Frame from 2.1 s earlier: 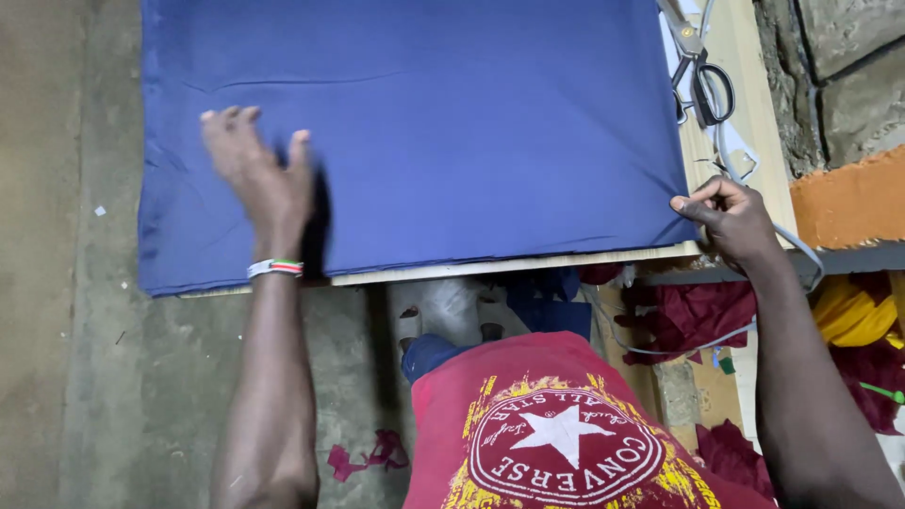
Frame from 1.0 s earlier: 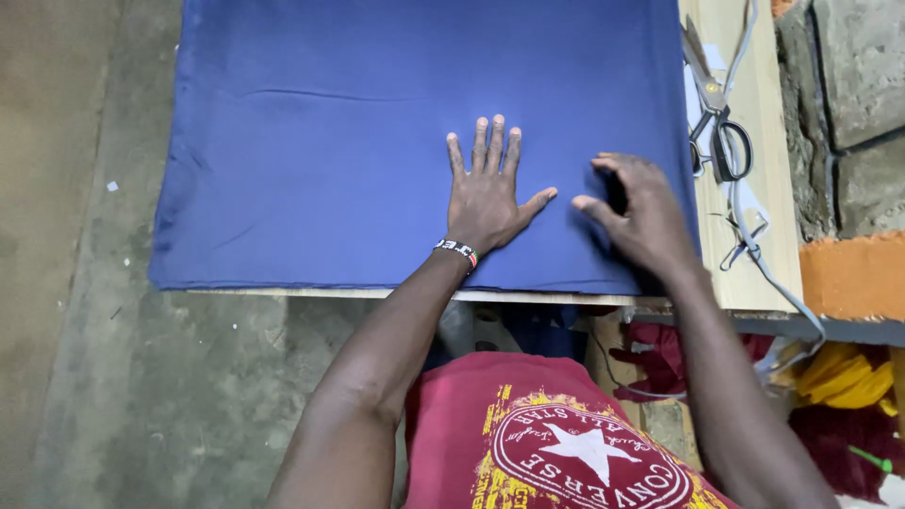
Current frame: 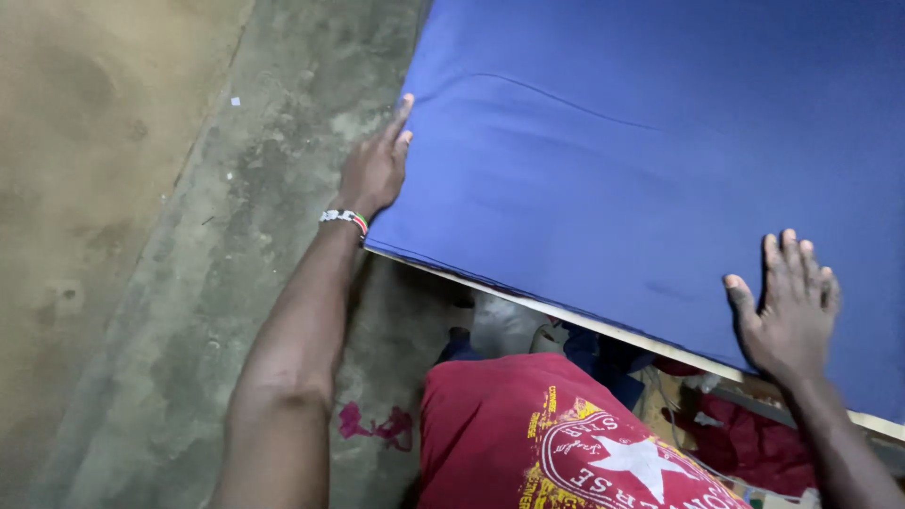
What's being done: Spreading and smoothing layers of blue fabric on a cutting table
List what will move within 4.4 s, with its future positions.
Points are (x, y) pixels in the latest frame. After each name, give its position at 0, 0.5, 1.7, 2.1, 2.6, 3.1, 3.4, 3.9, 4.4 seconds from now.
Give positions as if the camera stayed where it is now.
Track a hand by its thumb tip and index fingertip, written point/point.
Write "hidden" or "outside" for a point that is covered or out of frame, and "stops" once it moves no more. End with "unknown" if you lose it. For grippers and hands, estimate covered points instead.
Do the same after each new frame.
blue fabric sheet: (658, 163) (586, 124) (568, 108) (634, 128) (634, 128) (634, 128) (634, 128) (652, 86) (648, 90)
left hand: (407, 134)/(408, 94) (394, 135)/(393, 108) (379, 164)/(367, 158) (538, 146)/(535, 99) (578, 162)/(576, 105) (569, 165)/(578, 111) (734, 156)/(729, 146) outside outside
right hand: (733, 281)/(771, 236) (722, 267)/(747, 240) (368, 197)/(379, 146) (375, 190)/(385, 136) (539, 247)/(533, 229) (844, 287)/(833, 275) (843, 296)/(843, 282) (839, 307)/(841, 293) (902, 291)/outside

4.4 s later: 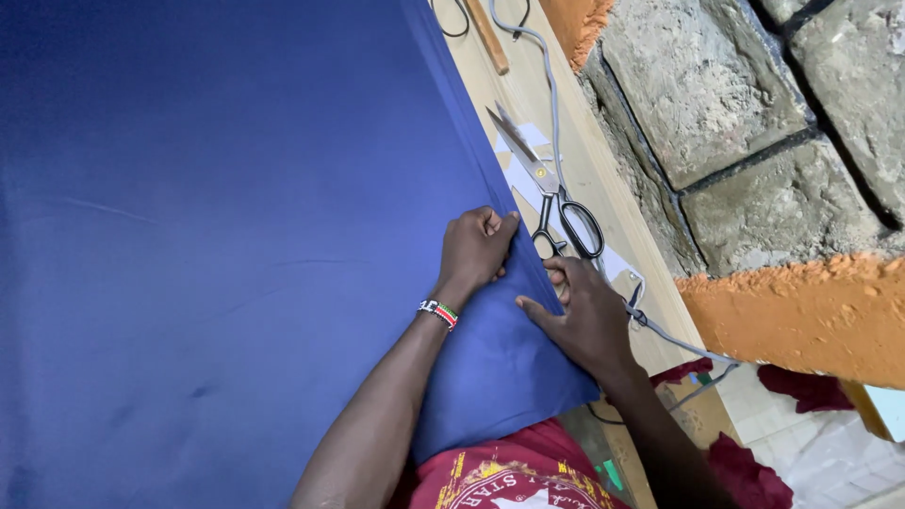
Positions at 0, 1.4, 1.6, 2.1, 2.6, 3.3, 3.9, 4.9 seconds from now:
blue fabric sheet: (254, 247) (260, 236) (260, 236) (260, 236) (260, 236) (260, 236) (260, 236) (259, 281)
left hand: (513, 219)/(506, 243) (551, 240)/(505, 190) (548, 238)/(507, 187) (536, 240)/(503, 184) (531, 244)/(501, 201) (452, 1)/outside (333, 102)/(264, 62) (13, 431)/(59, 431)
right hand: (524, 302)/(547, 263) (557, 307)/(576, 284) (507, 319)/(551, 260) (536, 284)/(545, 251) (403, 131)/(425, 77) (407, 140)/(431, 79) (403, 132)/(419, 72) (213, 229)/(179, 193)

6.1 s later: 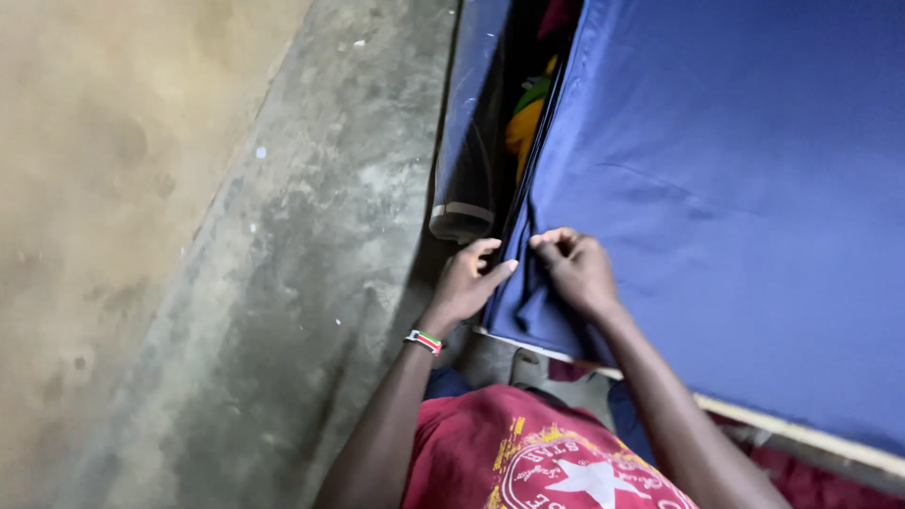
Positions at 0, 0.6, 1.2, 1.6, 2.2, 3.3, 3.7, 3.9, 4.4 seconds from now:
blue fabric sheet: (735, 198) (692, 204) (706, 207) (524, 157) stops
blue fabric sheet: hidden hidden hidden hidden outside (325, 117) (304, 78) (347, 59) (314, 63)
left hand: (515, 264)/(499, 243) (532, 204)/(511, 176) (567, 124)/(540, 90) (409, 159)/(417, 162) (166, 2)/(244, 33) (284, 199)/(284, 203) (251, 215)/(253, 199) (314, 254)/(315, 258) (298, 244)/(294, 253)
right hand: (540, 243)/(536, 245) (543, 255)/(548, 257) (517, 265)/(528, 247) (412, 254)/(420, 244) outside (291, 285)/(277, 264) (317, 280)/(310, 254) (296, 194)/(304, 198) (345, 199)/(339, 199)

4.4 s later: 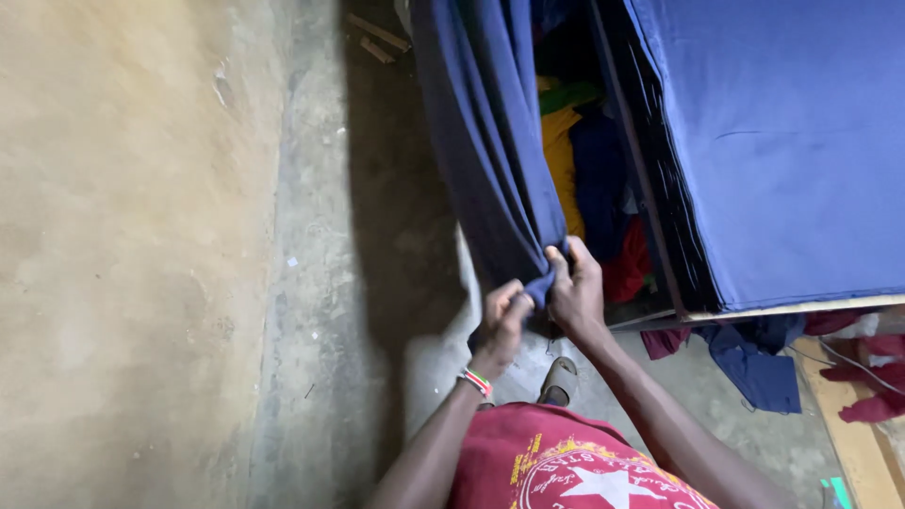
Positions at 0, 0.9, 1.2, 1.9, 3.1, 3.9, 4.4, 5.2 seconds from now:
blue fabric sheet: (495, 141) (517, 158) (507, 136) (498, 156) (511, 167) (500, 202) (492, 193) (491, 199)
left hand: (530, 301)/(530, 310) (527, 263)/(528, 252) (546, 260)/(547, 261) (521, 287)/(525, 264) (544, 247)/(539, 268) (490, 316)/(494, 329) (515, 290)/(518, 313) (516, 314)/(508, 329)
right hand: (553, 246)/(547, 248) (550, 270)/(537, 270) (562, 242)/(557, 242) (528, 259)/(526, 269) (538, 300)/(540, 293) (545, 324)/(558, 323) (535, 324)/(536, 316) (516, 340)/(527, 337)

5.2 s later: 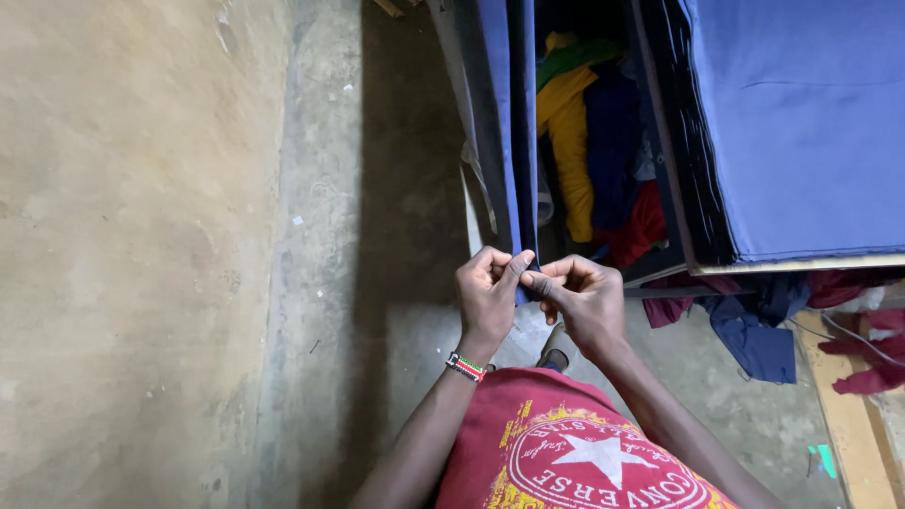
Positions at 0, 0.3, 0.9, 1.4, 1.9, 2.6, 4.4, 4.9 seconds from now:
blue fabric sheet: (506, 134) (502, 123) (502, 115) (508, 108) (507, 81) (511, 70) (514, 8) outside
left hand: (526, 254)/(517, 269) (529, 247)/(528, 246) (528, 231)/(534, 254) (544, 225)/(536, 244) (540, 207)/(531, 224) (547, 196)/(528, 205) unknown
right hand: (525, 279)/(536, 277) (535, 262)/(539, 253) (532, 260)/(537, 253) (536, 259)/(533, 249) (547, 192)/(533, 199) (542, 178)/(545, 186) (471, 128)/(463, 137) (493, 124)/(501, 135)

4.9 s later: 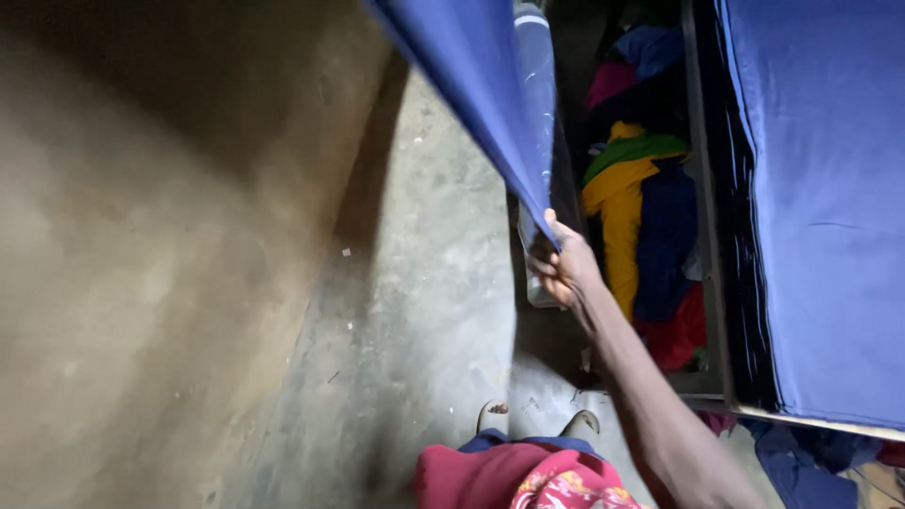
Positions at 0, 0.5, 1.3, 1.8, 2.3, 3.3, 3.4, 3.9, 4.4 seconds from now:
blue fabric sheet: (474, 78) (597, 92) outside outside outside outside outside outside outside
right hand: (542, 217)/(547, 229) (885, 235)/(881, 284) outside outside outside outside outside outside outside

